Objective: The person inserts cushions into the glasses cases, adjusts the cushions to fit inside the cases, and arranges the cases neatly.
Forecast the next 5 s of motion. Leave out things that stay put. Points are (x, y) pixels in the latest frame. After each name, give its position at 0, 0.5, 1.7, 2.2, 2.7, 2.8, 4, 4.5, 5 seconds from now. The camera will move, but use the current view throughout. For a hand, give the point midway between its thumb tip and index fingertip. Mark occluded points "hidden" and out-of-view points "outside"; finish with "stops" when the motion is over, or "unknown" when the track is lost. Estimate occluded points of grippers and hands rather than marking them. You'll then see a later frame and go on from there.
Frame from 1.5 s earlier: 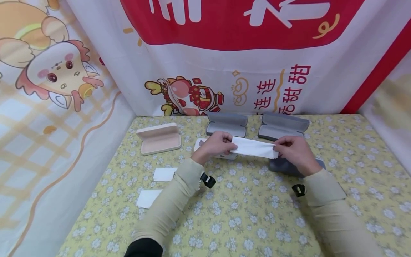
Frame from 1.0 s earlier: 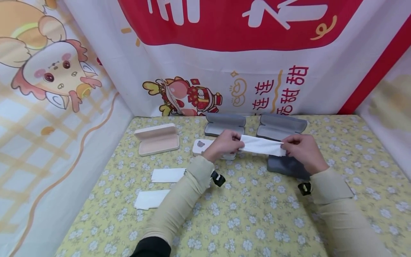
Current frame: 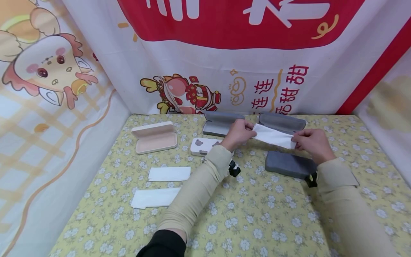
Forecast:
left hand: (252, 131) (254, 129) (258, 129) (258, 130) (258, 129) (258, 129) (254, 122) (255, 122) (257, 121)
right hand: (288, 137) (290, 133) (294, 133) (294, 135) (294, 136) (294, 136) (302, 126) (301, 127) (298, 129)

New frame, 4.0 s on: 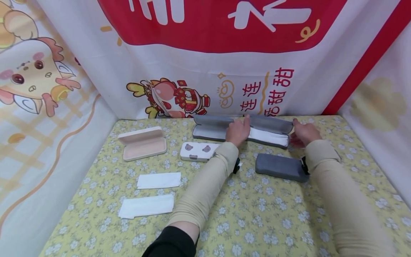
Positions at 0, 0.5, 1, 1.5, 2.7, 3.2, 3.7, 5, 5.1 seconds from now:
left hand: (243, 124) (244, 124) (246, 123) (246, 122) (245, 123) (246, 129) (245, 130) (229, 137) (227, 137)
right hand: (290, 127) (288, 128) (286, 130) (287, 131) (286, 132) (285, 136) (287, 134) (267, 137) (264, 137)

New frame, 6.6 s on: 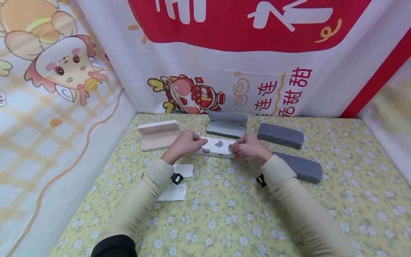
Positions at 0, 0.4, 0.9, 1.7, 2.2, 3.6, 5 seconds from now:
white folded cushion cloth: (182, 170) (182, 170) (182, 170) (182, 170) (169, 170) (170, 169) (191, 146)
left hand: (200, 146) (189, 150) (177, 155) (160, 164) (155, 165) (156, 170) (175, 147)
right hand: (228, 149) (218, 153) (205, 158) (191, 166) (189, 170) (185, 162) (204, 141)

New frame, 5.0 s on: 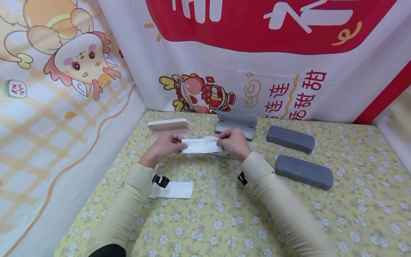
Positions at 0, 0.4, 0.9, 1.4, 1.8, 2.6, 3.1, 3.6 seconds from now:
white folded cushion cloth: (202, 146) (209, 140) (218, 133) (226, 130) (231, 128) stops
left hand: (184, 146) (191, 140) (199, 131) (208, 125) (213, 124) (219, 123) stops
right hand: (214, 141) (221, 137) (231, 133) (239, 129) (244, 128) stops

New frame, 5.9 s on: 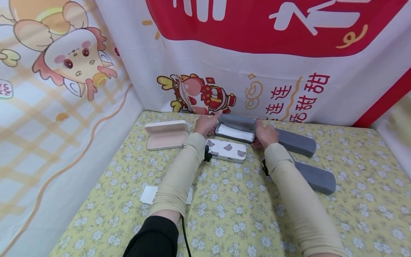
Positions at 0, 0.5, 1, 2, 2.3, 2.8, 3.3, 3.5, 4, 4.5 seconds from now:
left hand: (215, 118) (214, 117) (216, 122) (214, 125) (210, 127) (203, 133) (200, 141) (198, 144) (189, 153) (177, 162)

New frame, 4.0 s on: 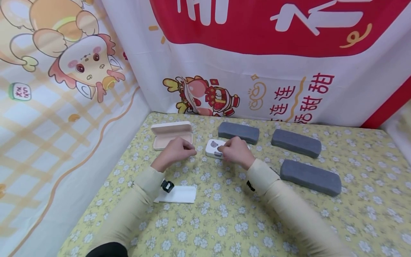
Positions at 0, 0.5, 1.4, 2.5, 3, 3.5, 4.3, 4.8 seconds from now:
white folded cushion cloth: (175, 194) (175, 194) (175, 194) (173, 197) (175, 171) (176, 161) (178, 144) (171, 139)
left hand: (193, 152) (181, 161) (160, 181) (152, 187) (151, 169) (156, 158) (157, 141) (153, 135)
right hand: (217, 153) (209, 162) (192, 182) (190, 187) (191, 162) (195, 153) (193, 139) (186, 134)

